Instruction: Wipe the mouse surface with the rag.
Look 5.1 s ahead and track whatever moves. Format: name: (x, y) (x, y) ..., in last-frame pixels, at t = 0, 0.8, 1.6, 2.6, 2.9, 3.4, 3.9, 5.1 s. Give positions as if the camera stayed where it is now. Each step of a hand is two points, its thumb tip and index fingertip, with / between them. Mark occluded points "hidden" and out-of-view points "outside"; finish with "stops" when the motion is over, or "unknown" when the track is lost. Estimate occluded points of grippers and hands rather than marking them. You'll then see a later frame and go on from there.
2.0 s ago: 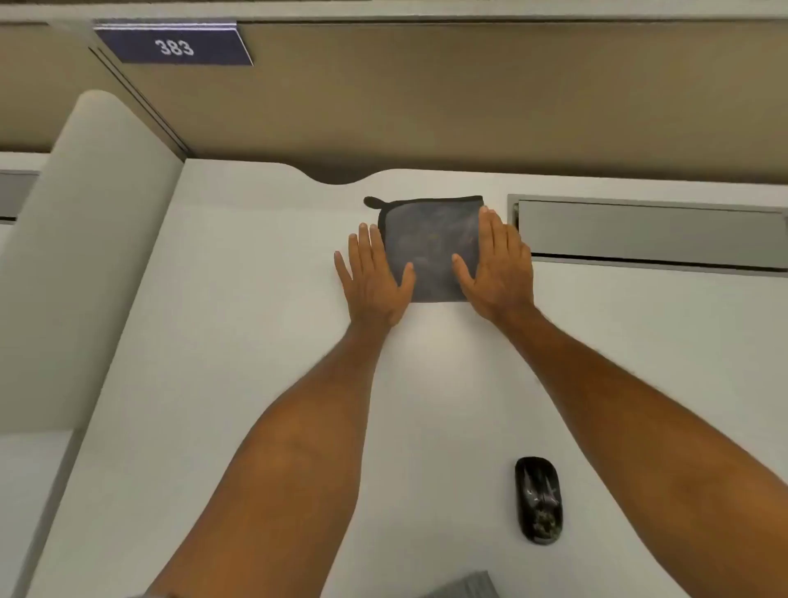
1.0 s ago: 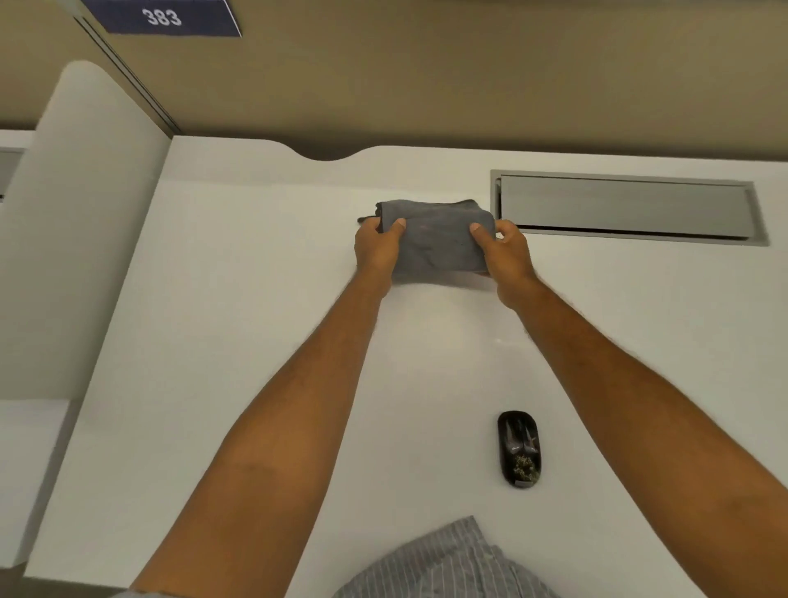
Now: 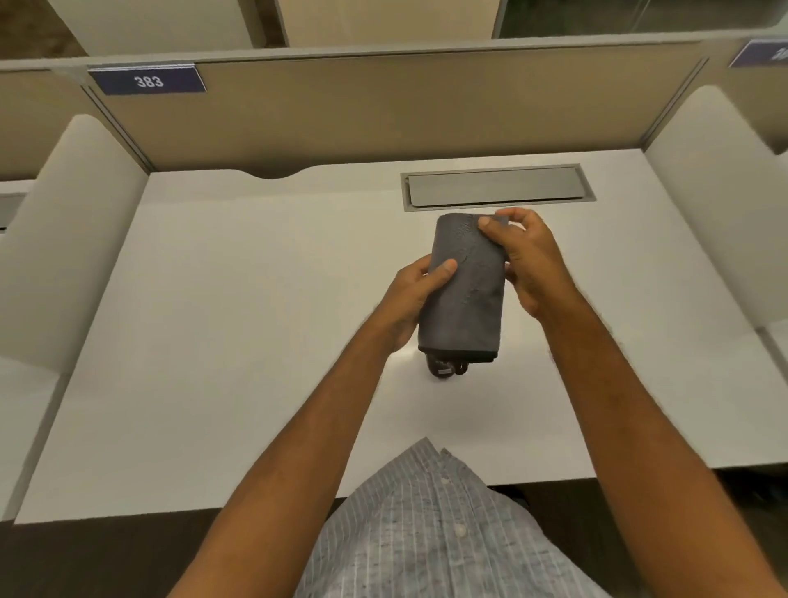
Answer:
gray rag: (465, 287) (511, 327) (452, 334) (460, 396) (466, 396) (452, 349) (456, 379) (464, 394)
left hand: (457, 259)/(459, 262) (487, 315)/(472, 303) (452, 384)/(425, 327) stops
right hand: (482, 218)/(493, 212) (513, 310)/(511, 300) (453, 351)/(451, 316) (464, 425)/(460, 385) (472, 405)/(466, 392) (453, 346)/(452, 317) (463, 404)/(458, 359) (464, 415)/(464, 385)

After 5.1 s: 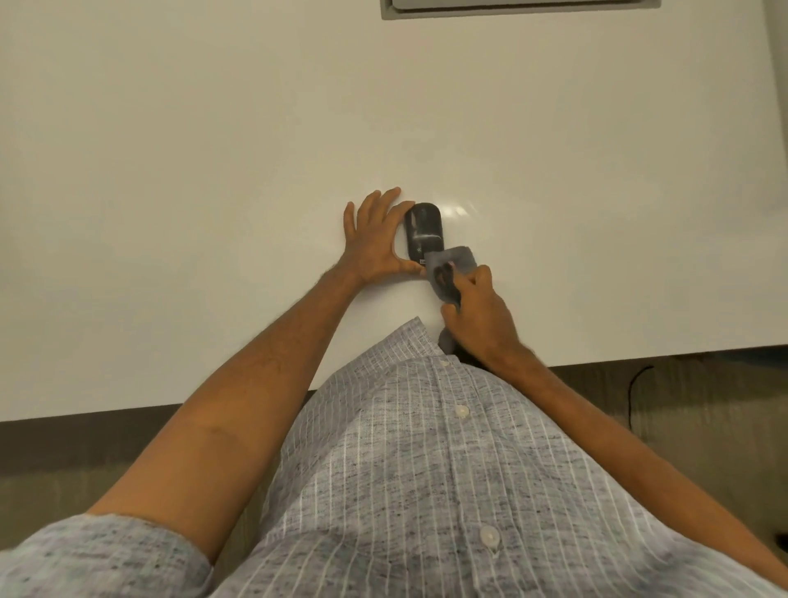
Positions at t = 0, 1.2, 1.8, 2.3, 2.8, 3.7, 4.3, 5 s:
gray rag: (451, 282) (427, 253) (389, 225) (427, 231) (428, 260) (432, 265) (425, 222) (426, 269)
left hand: (431, 270)/(407, 203) (406, 226)/(418, 226) (401, 214)/(394, 210) (427, 247)/(415, 209) (430, 282)/(416, 240) (433, 298)/(423, 253) (422, 216)/(412, 191) (416, 304)/(418, 263)
right hand: (448, 306)/(451, 272) (449, 243)/(434, 243) (437, 252)/(444, 219) (436, 249)/(434, 236) (444, 244)/(438, 232) (444, 242)/(441, 217) (434, 248)/(443, 218) (443, 245)/(444, 218)

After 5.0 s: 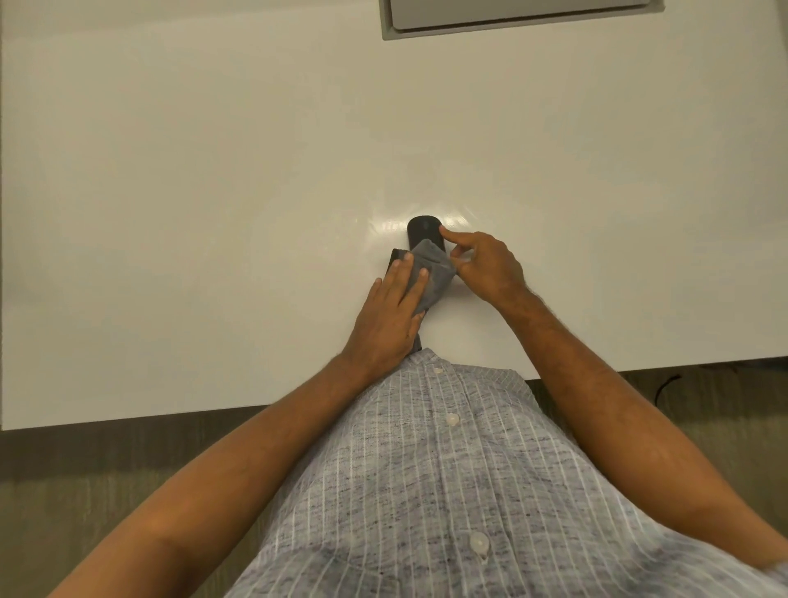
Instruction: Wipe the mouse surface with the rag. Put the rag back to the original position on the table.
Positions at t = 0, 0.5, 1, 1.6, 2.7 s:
gray rag: (426, 279) (419, 298) (353, 260) (358, 202) (312, 20)
left hand: (417, 313)/(419, 272) (406, 312)/(412, 286) (330, 241)/(344, 229) (327, 195)/(352, 182) (283, 37)/(319, 53)
right hand: (443, 254)/(444, 227) (435, 257)/(443, 227) (435, 262)/(444, 229) (391, 173)/(387, 178) outside

